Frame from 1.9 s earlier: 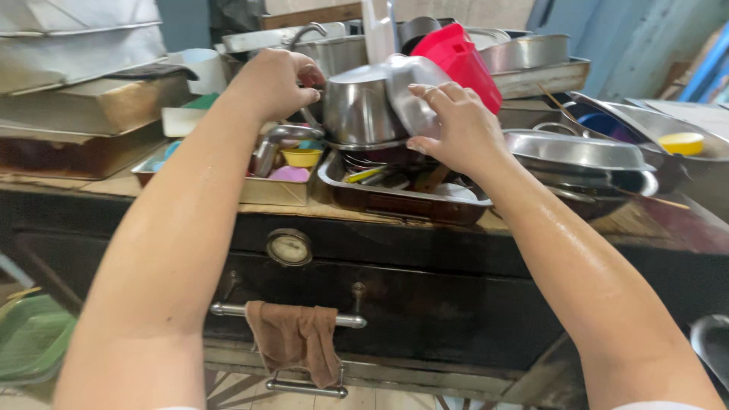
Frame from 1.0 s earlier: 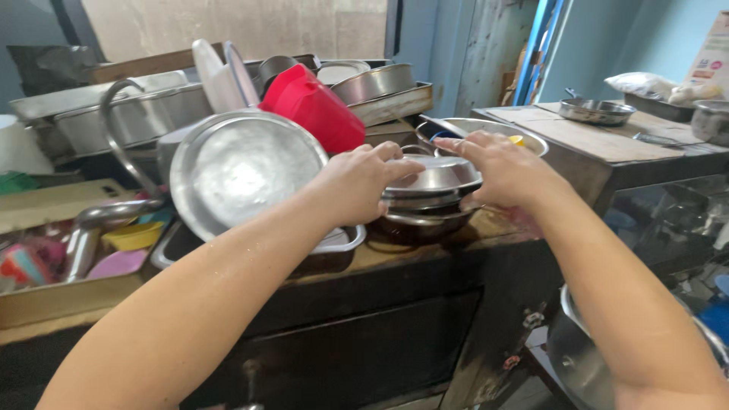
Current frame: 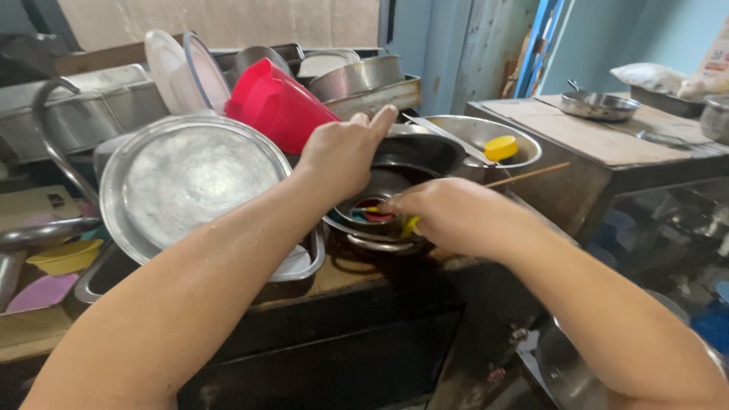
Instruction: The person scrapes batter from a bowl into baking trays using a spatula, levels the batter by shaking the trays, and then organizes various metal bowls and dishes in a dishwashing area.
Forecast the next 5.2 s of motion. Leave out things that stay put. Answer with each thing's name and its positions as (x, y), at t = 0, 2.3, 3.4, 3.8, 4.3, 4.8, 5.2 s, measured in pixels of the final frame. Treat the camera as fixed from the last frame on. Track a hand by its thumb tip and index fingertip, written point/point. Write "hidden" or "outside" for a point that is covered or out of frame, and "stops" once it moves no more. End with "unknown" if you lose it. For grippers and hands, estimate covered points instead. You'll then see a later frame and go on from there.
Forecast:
stacked oval steel dishes: (408, 154) (398, 152) (384, 110) (393, 165) (381, 210) (436, 162) (436, 162)
white plate: (448, 138) (448, 138) (448, 138) (448, 138) (448, 138) (478, 126) (502, 110)
thin wooden stick: (518, 177) (482, 208) stops
left hand: (359, 159)/(383, 108) (344, 174)/(369, 114) (334, 117)/(353, 68) (335, 170)/(368, 126) (311, 270)/(352, 191) (475, 216)/(483, 150) (521, 191)/(486, 163)
right hand: (425, 219)/(393, 204) (584, 249)/(585, 229) (499, 169)/(485, 138) (530, 189)/(507, 157) (521, 183)/(507, 146) (490, 140)/(477, 101) (503, 122)/(494, 80)

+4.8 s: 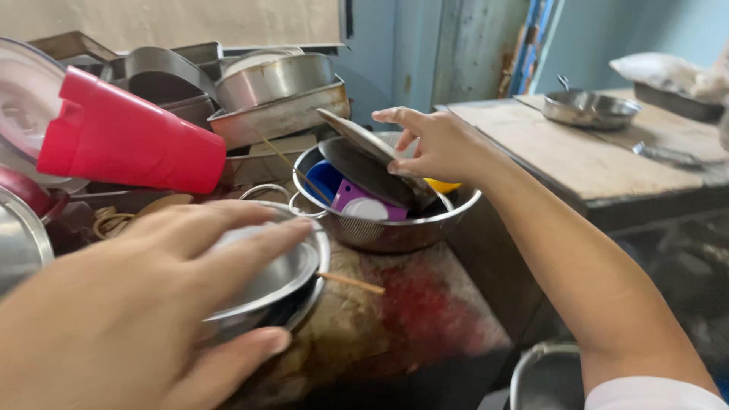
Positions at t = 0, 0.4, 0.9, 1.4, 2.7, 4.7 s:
white plate: (374, 154) (404, 131) (370, 169) (381, 135) (403, 146) hidden
dark round plate: (364, 173) (364, 173) (364, 173) (364, 173) (383, 182) hidden
small white plastic cup: (364, 211) (364, 211) (364, 211) (364, 211) (398, 221) hidden
left hand: (268, 337)/(291, 221) (418, 254)/(387, 204) (409, 278)/(388, 219) (407, 276)/(386, 222) (376, 235)/(392, 209) outside
right hand: (395, 172)/(380, 118) (413, 147)/(397, 89) (411, 218)/(350, 145) (411, 166)/(385, 98) (425, 144)/(414, 100) (131, 333)/(35, 294)

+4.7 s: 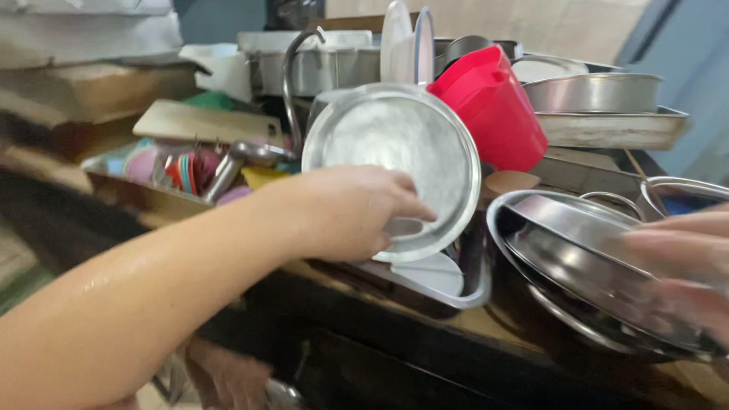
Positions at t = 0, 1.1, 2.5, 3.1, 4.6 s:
round shallow steel pan: (391, 169) (392, 110) (385, 97) (384, 136) (384, 136)
deep steel pot: (322, 108) (322, 108) (329, 121) (360, 180) (409, 179)
stacked oval steel dishes: (598, 256) (598, 256) (598, 256) hidden (681, 252)
left hand: (374, 242)/(433, 220) (338, 128)/(388, 86) (314, 136)/(356, 67) (286, 131)/(327, 39) (621, 247)/(718, 220)
right hand: (617, 283)/(609, 225) (456, 183)/(437, 127) (420, 164)/(427, 145) (460, 216)/(460, 200) outside

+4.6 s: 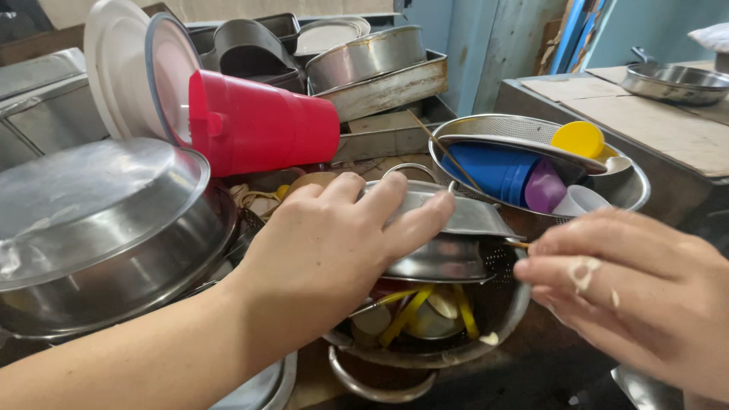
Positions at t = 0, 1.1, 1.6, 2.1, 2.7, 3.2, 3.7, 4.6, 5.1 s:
stacked oval steel dishes: (433, 228) (405, 159) (409, 170) (460, 225) (505, 314) hidden hidden hidden hidden
small flat metal disc: hidden (446, 312) (489, 304) (554, 292) outside outside outside hidden outside
left hand: (382, 249)/(440, 195) (345, 179)/(405, 114) (338, 194)/(408, 124) (378, 249)/(457, 185) (460, 405)/(509, 303) outside outside outside outside
right hand: (535, 300)/(521, 262) (472, 336)/(446, 292) (461, 311)/(462, 291) (631, 299)/(611, 276) outside outside outside unknown

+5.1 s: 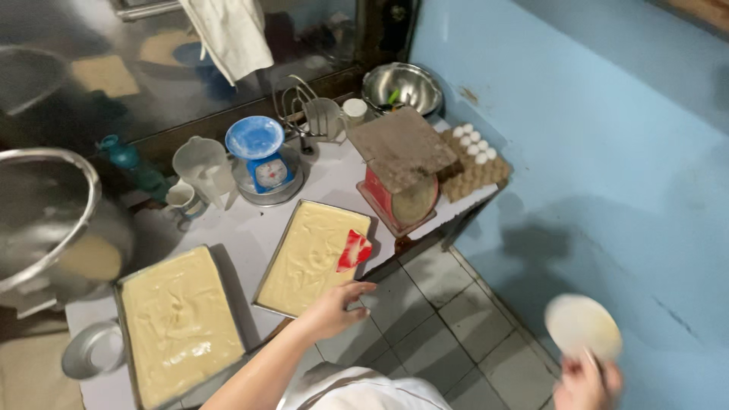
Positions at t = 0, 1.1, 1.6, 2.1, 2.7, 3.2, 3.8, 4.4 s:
small flat metal disc: (582, 328) (228, 109) (216, 72) (228, 82) (229, 77) (221, 89) (229, 85) (235, 86)
white cloth towel: (228, 34) (228, 34) (208, 9) (201, 18) (198, 18) (208, 22) (205, 17) (207, 14)
left hand: (367, 313)/(374, 285) (226, 117)/(215, 111) (214, 78)/(193, 63) (230, 90)/(209, 73) (231, 85)/(209, 73) (222, 97)/(204, 90) (231, 91)/(218, 86) (238, 89)/(214, 75)
right hand: (583, 338)/(587, 334) (258, 63)/(261, 49) (228, 42)/(219, 34) (221, 44)/(222, 42) (222, 48)/(227, 48) (242, 46)/(241, 45) (224, 65)/(231, 63) (223, 60)/(226, 57)

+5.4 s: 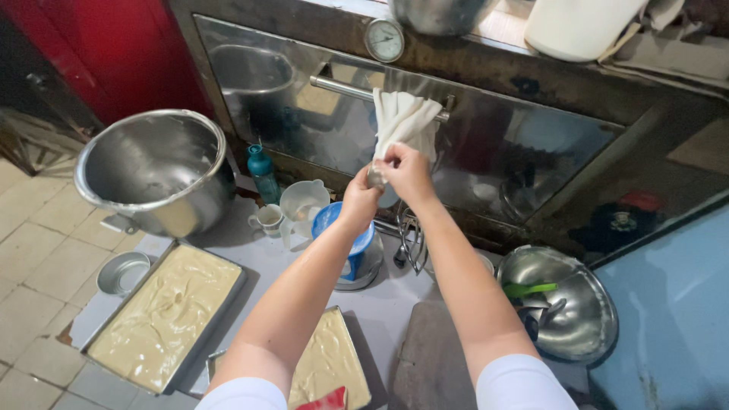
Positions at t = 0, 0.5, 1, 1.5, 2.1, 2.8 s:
small flat metal disc: (382, 184) (381, 180) (382, 182) (373, 181) (361, 191) (377, 186)
left hand: (383, 189)/(383, 162) (379, 191)/(381, 162) (379, 193)/(382, 164) (372, 189)/(371, 165) (355, 195)/(352, 173) (379, 205)/(385, 174)
right hand: (381, 161)/(389, 162) (388, 158)/(398, 162) (389, 161)/(398, 161) (388, 172)/(395, 168) (411, 173)/(403, 167) (385, 185)/(388, 170)

